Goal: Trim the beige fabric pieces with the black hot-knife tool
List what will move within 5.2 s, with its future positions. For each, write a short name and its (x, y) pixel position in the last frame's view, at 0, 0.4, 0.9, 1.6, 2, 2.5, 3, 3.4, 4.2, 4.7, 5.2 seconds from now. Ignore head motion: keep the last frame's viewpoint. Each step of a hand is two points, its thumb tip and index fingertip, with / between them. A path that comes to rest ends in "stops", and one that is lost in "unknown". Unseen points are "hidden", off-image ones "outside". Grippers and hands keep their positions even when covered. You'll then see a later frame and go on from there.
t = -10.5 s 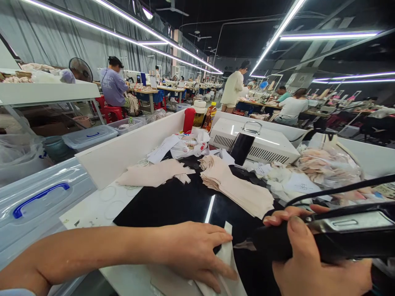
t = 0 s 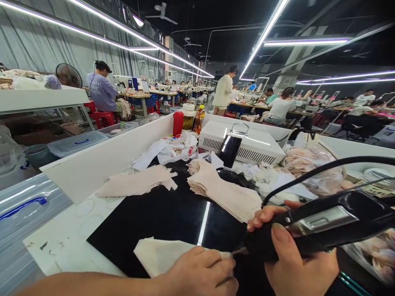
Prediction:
black hot-knife tool: (318, 228) (318, 228) (324, 233) (319, 228) (318, 229) (314, 231) (311, 229) (342, 245) outside outside outside
beige fabric piece: (178, 258) (178, 258) (176, 257) (177, 258) (177, 258) (176, 258) (176, 258) (180, 256) (184, 244) stops
left hand: (234, 277)/(230, 278) (233, 281)/(231, 277) (231, 278)/(228, 277) (234, 281)/(228, 278) (232, 281)/(228, 278) (231, 281)/(227, 278) (232, 280)/(227, 279) (230, 280)/(223, 264) outside outside outside
right hand: (267, 215)/(284, 208) (267, 214)/(285, 208) (271, 215)/(294, 209) (270, 214)/(287, 209) (268, 214)/(285, 209) (262, 216)/(280, 210) (262, 213)/(278, 209) (288, 227)/(309, 217) (346, 289)/(357, 273) (338, 286)/(351, 270) (344, 292)/(355, 272)

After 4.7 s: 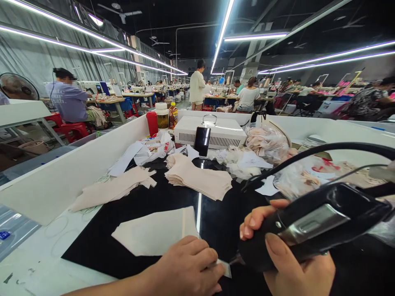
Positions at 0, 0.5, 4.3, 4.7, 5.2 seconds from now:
black hot-knife tool: (309, 227) (314, 231) (293, 237) (285, 246) (294, 231)
left hand: (227, 285)/(221, 268) (225, 288)/(220, 271) (219, 290)/(212, 277) stops
right hand: (261, 223)/(271, 210) (265, 226)/(273, 210) (265, 233)/(275, 213) (264, 241)/(270, 217) unknown

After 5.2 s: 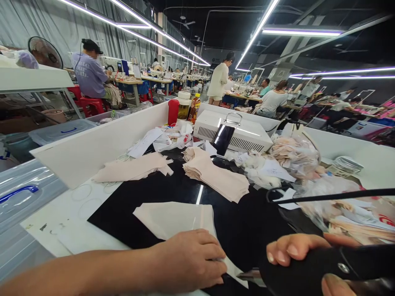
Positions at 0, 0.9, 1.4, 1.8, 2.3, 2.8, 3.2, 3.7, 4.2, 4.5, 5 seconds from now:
black hot-knife tool: (342, 253) (360, 232) (332, 222) (318, 219) (312, 220) (309, 229) (305, 235) (313, 245) (308, 240) (327, 239) (342, 235)
beige fabric piece: (183, 224) (208, 235) (191, 253) (187, 250) (186, 251) (185, 252) (184, 252) (185, 253) (185, 251) (186, 252) (197, 244)
left hand: (227, 284)/(221, 271) (197, 241)/(194, 247) (218, 258)/(227, 239) (216, 265)/(228, 248) (214, 267)/(231, 246) (213, 265)/(232, 244) (213, 265)/(237, 243) (212, 272)/(241, 244) (210, 273)/(241, 243) (206, 251)/(222, 227) (198, 256)/(198, 258)

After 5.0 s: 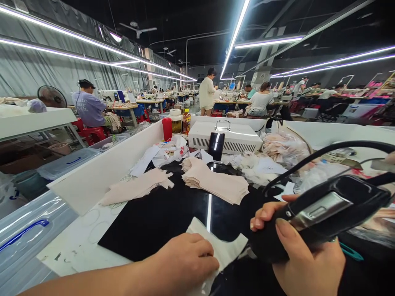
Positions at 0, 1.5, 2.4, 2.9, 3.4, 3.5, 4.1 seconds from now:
black hot-knife tool: (318, 216) (273, 195) (251, 182) (260, 186) (259, 189) (258, 189) (271, 196)
beige fabric piece: (207, 255) (197, 253) (202, 250) (202, 252) (202, 253) (202, 254) (203, 257)
left hand: (209, 267)/(210, 270) (206, 234)/(207, 238) (207, 239)/(211, 236) (206, 241)/(209, 239) (204, 242)/(210, 241) (204, 242)/(210, 241) (207, 242)/(205, 243)
right hand: (273, 212)/(283, 204) (245, 191)/(259, 184) (224, 183)/(236, 179) (231, 184)/(243, 181) (230, 192)/(242, 185) (230, 191)/(241, 185) (239, 197)/(250, 190)

